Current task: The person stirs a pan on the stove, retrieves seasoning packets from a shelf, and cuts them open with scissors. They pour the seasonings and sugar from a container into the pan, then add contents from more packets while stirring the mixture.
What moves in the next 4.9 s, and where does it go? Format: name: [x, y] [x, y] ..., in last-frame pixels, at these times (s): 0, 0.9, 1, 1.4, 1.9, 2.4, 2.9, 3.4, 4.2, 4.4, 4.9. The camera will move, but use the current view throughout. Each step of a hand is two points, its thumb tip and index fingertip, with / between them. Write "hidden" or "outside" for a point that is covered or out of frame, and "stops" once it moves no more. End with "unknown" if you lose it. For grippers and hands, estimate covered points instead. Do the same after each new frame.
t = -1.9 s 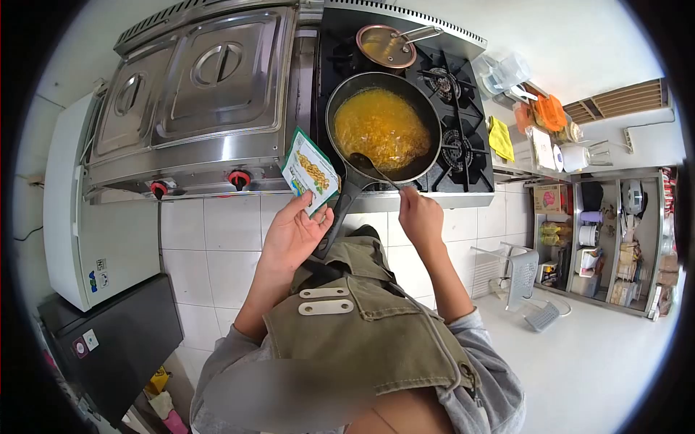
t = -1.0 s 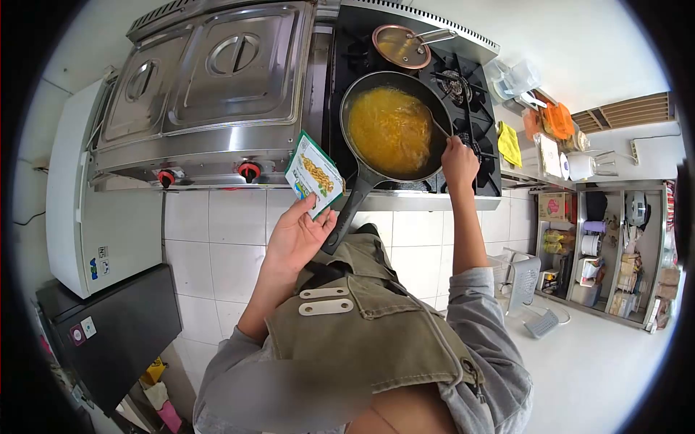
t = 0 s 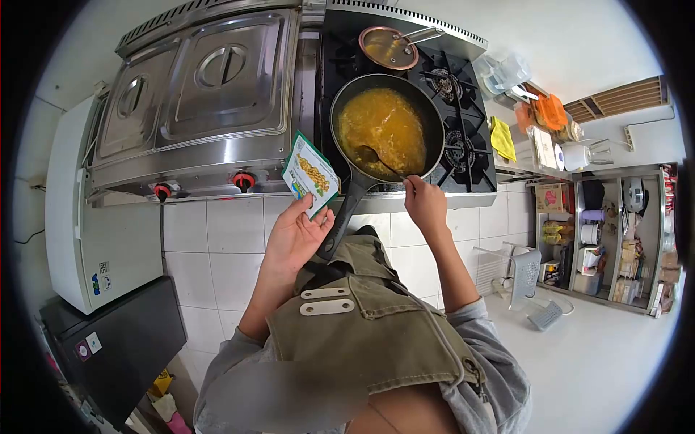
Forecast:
green and white seasoning packet: [311, 175] [260, 100] [259, 102] [243, 108] [243, 108] [243, 108] [243, 108] hidden hidden hidden hidden
long metal spoon: [389, 167] [433, 168] [434, 171] [431, 167] [415, 142] [261, 103] [332, 62] hidden hidden hidden hidden
left hand: [303, 196]/[307, 186] [237, 102]/[233, 95] [245, 107]/[236, 97] [235, 105]/[224, 90] [172, 176]/[182, 202] [182, 210]/[183, 237] [370, 240]/[365, 240] [549, 314]/[545, 308] [592, 248]/[589, 244] [563, 232]/[560, 229] [534, 209]/[532, 209]
right hand: [408, 181]/[411, 186] [441, 198]/[440, 197] [436, 206]/[436, 203] [433, 209]/[434, 204] [421, 190]/[413, 193] [288, 143]/[297, 152] [439, 201]/[433, 203] [511, 334]/[501, 336] [564, 287]/[560, 290] [579, 276]/[578, 278] [600, 248]/[600, 249]

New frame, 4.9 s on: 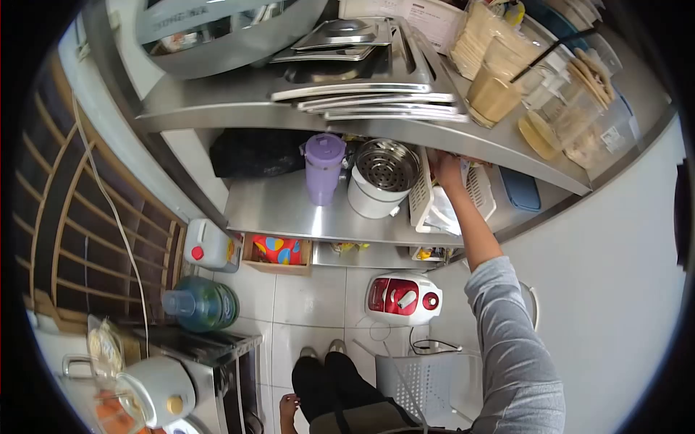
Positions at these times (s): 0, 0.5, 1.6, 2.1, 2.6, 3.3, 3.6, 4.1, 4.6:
white and blue plastic bag: [441, 210] [453, 211] [421, 357] [434, 378] [444, 312] [453, 205] [450, 215] stops
single red seasoning sachet: hidden hidden hidden hidden hidden hidden [458, 215] [455, 235] [459, 233]
strip of red seasoning sachets: hidden hidden hidden hidden [474, 178] [479, 186] [466, 195] [464, 207] [464, 205]
left hand: [293, 396]/[294, 395] [292, 372]/[292, 373] [464, 185]/[466, 183] [457, 180]/[456, 179] [476, 168]/[476, 165] [480, 180]/[488, 181] [476, 184]/[476, 185] [467, 199]/[475, 199] [465, 196]/[474, 198]
right hand: [431, 153]/[433, 150] [460, 194]/[457, 179] [452, 354]/[453, 346] [458, 384]/[460, 373] [470, 322]/[470, 307] [464, 198]/[472, 192] [458, 214]/[460, 211] [463, 219]/[457, 221] [468, 215]/[460, 219]

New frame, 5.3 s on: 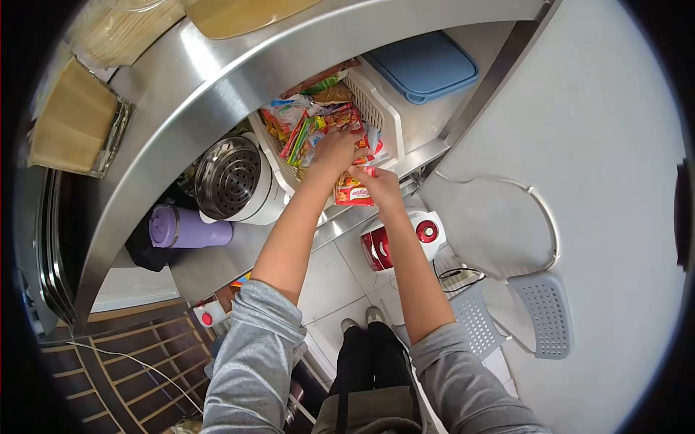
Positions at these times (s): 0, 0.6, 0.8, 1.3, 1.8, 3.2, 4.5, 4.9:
single red seasoning sachet: [354, 189] [359, 237] [378, 275] [321, 420] outside hidden hidden hidden
left hand: [371, 152]/[365, 130] [365, 151]/[362, 125] [372, 193]/[367, 165] [320, 418]/[322, 419] outside unknown
right hand: [353, 169]/[353, 173] [360, 229]/[359, 227] [393, 262]/[385, 264] [326, 421]/[324, 416] outside unknown

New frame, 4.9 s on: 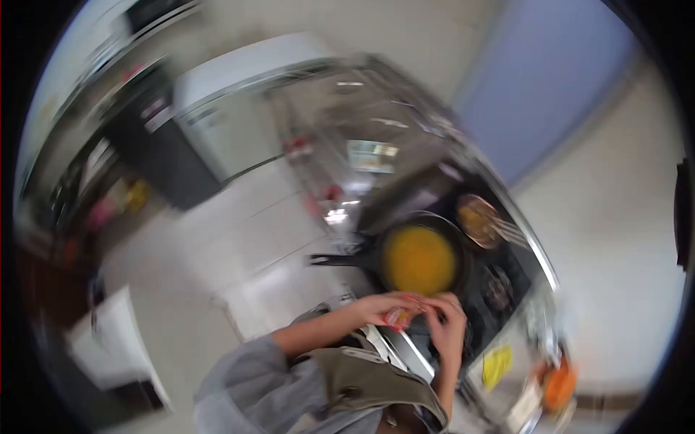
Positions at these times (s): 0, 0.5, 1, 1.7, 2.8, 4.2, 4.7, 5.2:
single red seasoning sachet: [397, 317] [208, 266] [126, 244] [101, 301] [87, 346] [82, 345] [84, 340] [82, 336]
black-handled scissors: [100, 338] [100, 338] [100, 338] [100, 338] [77, 331] [81, 344] [91, 355] [90, 352]
small red sachet corner: hidden hidden hidden hidden hidden [81, 357] [93, 376] [94, 375]
left hand: [417, 303]/[423, 305] [211, 256]/[217, 253] [126, 238]/[129, 237] [97, 305]/[98, 305] [85, 348]/[88, 351] [80, 347]/[82, 349] [84, 343]/[86, 344] [81, 337]/[84, 341]
right hand: [427, 307]/[429, 300] [203, 257]/[200, 250] [120, 232]/[118, 231] [84, 300]/[82, 305] [70, 314]/[76, 329] [75, 331]/[80, 340] [84, 346]/[85, 354] [98, 377]/[98, 376]

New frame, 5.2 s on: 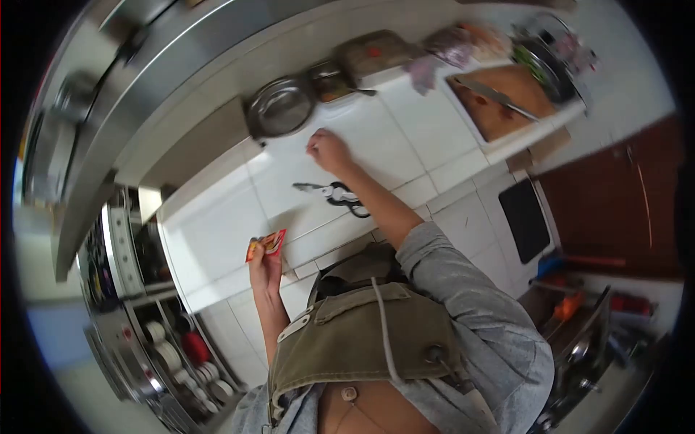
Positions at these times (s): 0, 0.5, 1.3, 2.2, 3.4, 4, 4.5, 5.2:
single red seasoning sachet: [266, 245] [280, 220] [176, 353] [107, 321] [77, 285] stops
left hand: [256, 245]/[259, 236] [251, 214]/[263, 213] [175, 354]/[172, 348] [109, 329]/[109, 328] [79, 286]/[79, 287] stops
right hand: [310, 151]/[313, 151] [468, 206]/[467, 204] [283, 304]/[284, 302] [112, 321]/[113, 323] [76, 283]/[76, 282] stops

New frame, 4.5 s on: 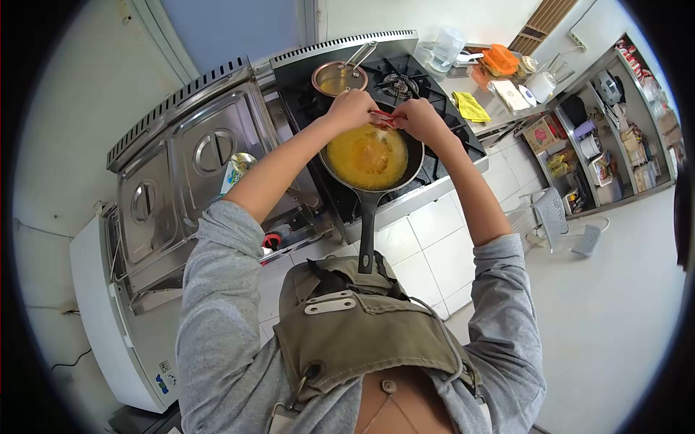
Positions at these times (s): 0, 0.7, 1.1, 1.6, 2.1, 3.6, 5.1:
long metal spoon: [251, 167] [251, 167] [251, 167] [251, 167] [251, 167] [386, 154] [382, 164]
single red seasoning sachet: [383, 118] [384, 127] [383, 130] [382, 130] [381, 125] [150, 211] [145, 217]
left hand: [378, 122]/[375, 115] [375, 123]/[379, 117] [372, 127]/[374, 122] [372, 129]/[372, 125] [373, 128]/[374, 122] [152, 215]/[150, 203] [151, 228]/[150, 215]
right hand: [398, 122]/[394, 117] [390, 129]/[391, 125] [389, 133]/[392, 130] [389, 132]/[393, 130] [388, 129]/[393, 121] [405, 161]/[411, 167] [401, 173]/[406, 176]

